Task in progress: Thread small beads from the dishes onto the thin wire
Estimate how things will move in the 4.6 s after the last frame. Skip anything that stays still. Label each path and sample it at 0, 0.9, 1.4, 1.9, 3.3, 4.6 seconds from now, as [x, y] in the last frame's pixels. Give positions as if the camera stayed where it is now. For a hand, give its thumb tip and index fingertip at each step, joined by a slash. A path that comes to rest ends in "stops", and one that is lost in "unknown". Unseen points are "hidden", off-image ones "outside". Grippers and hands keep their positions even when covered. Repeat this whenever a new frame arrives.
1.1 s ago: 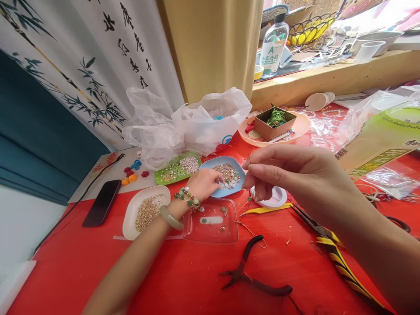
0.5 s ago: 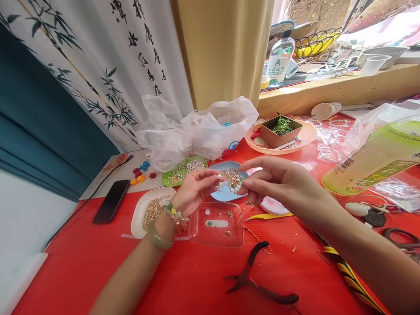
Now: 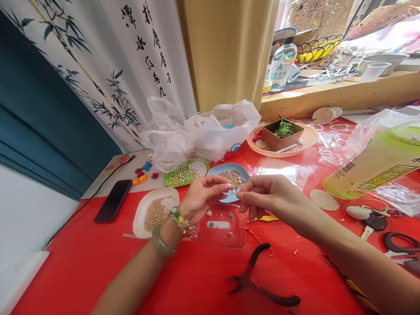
thin wire: [238, 194] [238, 194] [247, 183] hidden hidden [291, 142]
white bead: [230, 186] [235, 192] [245, 184] hidden hidden hidden
left hand: [230, 185]/[226, 182] [237, 195]/[232, 189] [248, 186]/[241, 166] [237, 189]/[238, 188] [221, 217]/[223, 218] [223, 224]/[226, 226]
right hand: [238, 196]/[243, 202] [235, 194]/[236, 187] [248, 182]/[249, 188] [317, 134]/[309, 140] unknown

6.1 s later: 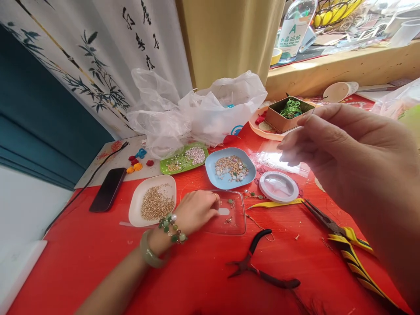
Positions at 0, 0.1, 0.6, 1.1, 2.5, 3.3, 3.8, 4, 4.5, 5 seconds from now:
thin wire: [302, 118] [302, 118] [266, 148] [244, 168] [236, 190] [242, 181] [285, 161] [319, 147] [312, 140] [299, 141]
white bead: hidden hidden [208, 201] [208, 201] [208, 201] [208, 201] [208, 201] [208, 201] [209, 199] [215, 194]
left hand: [218, 211]/[218, 211] [219, 205]/[219, 207] [212, 180]/[212, 174] [212, 179]/[211, 175] [215, 182]/[215, 178] [219, 198]/[219, 197] [215, 204]/[220, 206] [208, 196]/[212, 198] [207, 198]/[210, 201] [209, 200]/[207, 204]
right hand: [301, 119]/[294, 130] [301, 121]/[294, 130] [269, 148]/[263, 145] [247, 170]/[247, 178] [244, 194]/[245, 201] [245, 183]/[247, 191] [280, 153]/[285, 170] [329, 129]/[299, 152] [304, 133]/[308, 155] [296, 138]/[300, 158]

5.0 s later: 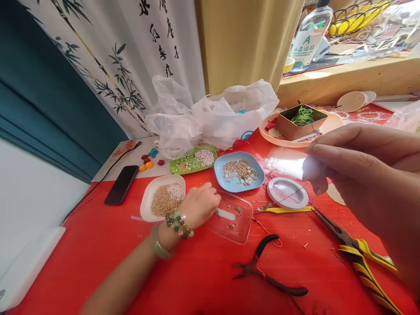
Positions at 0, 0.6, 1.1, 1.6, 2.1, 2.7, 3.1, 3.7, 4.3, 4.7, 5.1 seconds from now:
thin wire: [311, 149] [308, 144] [255, 187] [251, 190] [243, 189] [250, 193] [288, 174] [282, 161] [299, 144] [310, 122] [278, 88]
white bead: [225, 195] [238, 186] [234, 176] [236, 177] [242, 186] [249, 189] hidden hidden hidden hidden hidden
left hand: [217, 201]/[214, 206] [233, 187]/[233, 183] [231, 177]/[232, 171] [233, 179]/[234, 172] [238, 187]/[237, 182] [238, 190]/[247, 187] [233, 194]/[235, 195] [236, 209]/[236, 211] [234, 189]/[232, 187] [229, 177]/[226, 177] [239, 168]/[233, 170]
right hand: [308, 146]/[312, 164] [311, 147]/[309, 159] [263, 190]/[263, 201] [261, 192]/[260, 202] [245, 191]/[245, 197] [257, 194]/[253, 203] [294, 172]/[289, 181] [286, 162]/[280, 170] [309, 137]/[298, 141] [366, 99]/[355, 102] unknown

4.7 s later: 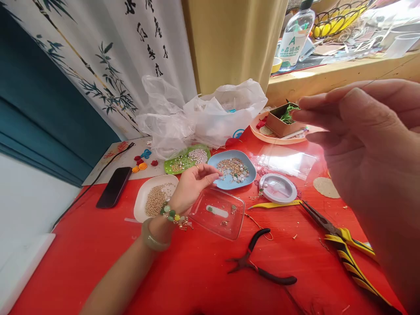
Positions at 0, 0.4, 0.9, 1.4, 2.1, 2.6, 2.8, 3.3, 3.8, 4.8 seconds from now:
thin wire: [289, 118] [259, 86] [266, 101] [270, 134] [321, 114] [289, 135] [253, 162] [235, 187] stops
small green bead: hidden hidden hidden hidden hidden hidden [228, 177] [218, 180] [219, 183] [220, 183]
left hand: [220, 175]/[218, 174] [230, 165]/[225, 168] [221, 177]/[214, 180] [211, 178]/[206, 180] [232, 181]/[233, 183] [240, 188]/[240, 189] [227, 180]/[227, 178] [218, 178]/[215, 176] stops

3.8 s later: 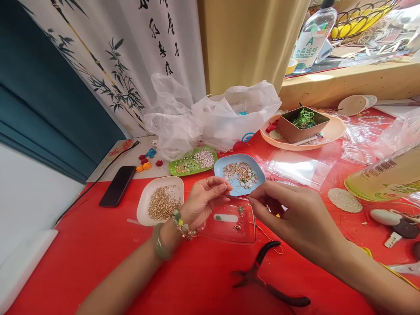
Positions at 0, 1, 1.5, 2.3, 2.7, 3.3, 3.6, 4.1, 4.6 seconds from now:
thin wire: [244, 198] [244, 197] [243, 187] [245, 188] [244, 190] [238, 205] [240, 204] [242, 204] [247, 199]
small green bead: [228, 190] [230, 191] [244, 185] [245, 183] [244, 186] hidden hidden hidden hidden
tiny metal bead: hidden hidden hidden hidden [233, 203] [224, 184] [228, 188] [232, 193] [233, 190]
left hand: [228, 186]/[226, 184] [229, 187]/[226, 185] [235, 200]/[233, 192] [235, 224]/[235, 222] [233, 203]/[235, 205] [222, 185]/[223, 181] [226, 189]/[226, 186] [230, 193]/[231, 190] [232, 189]/[234, 187]
right hand: [257, 200]/[258, 209] [257, 200]/[257, 209] [247, 187]/[245, 192] [248, 188]/[248, 194] [247, 191]/[245, 197] [241, 209]/[244, 217] [244, 209]/[246, 218] [247, 209]/[251, 219] [252, 199]/[254, 208]

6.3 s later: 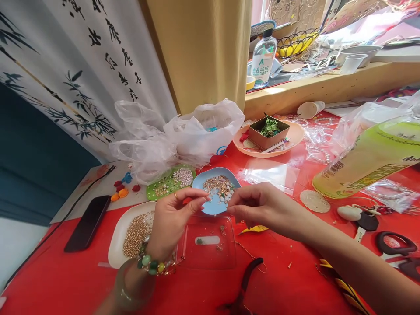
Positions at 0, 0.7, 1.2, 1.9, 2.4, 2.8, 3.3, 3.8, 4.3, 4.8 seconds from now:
thin wire: [226, 209] [226, 211] [225, 211] [222, 214] [220, 212] [223, 207] [222, 206] [222, 206] [222, 215] [222, 218]
tiny metal bead: [207, 198] [211, 200] [211, 201] [217, 211] [215, 206] hidden hidden hidden hidden hidden
small pale bead: hidden hidden hidden hidden hidden hidden hidden [220, 224] [210, 208] [211, 208]
left hand: [207, 199]/[209, 197] [209, 199]/[210, 197] [211, 201]/[210, 199] [217, 212]/[215, 205] [213, 206]/[217, 207] [210, 209]/[214, 207] [220, 234]/[222, 234] [219, 224]/[220, 225] [211, 205]/[209, 203] [212, 208]/[210, 205]
right hand: [233, 211]/[231, 219] [232, 212]/[231, 221] [231, 212]/[231, 221] [223, 214]/[226, 220] [221, 212]/[222, 216] [225, 208]/[226, 213] [227, 208]/[225, 212] [227, 207]/[225, 213] [231, 215]/[234, 225] [233, 217]/[235, 227]

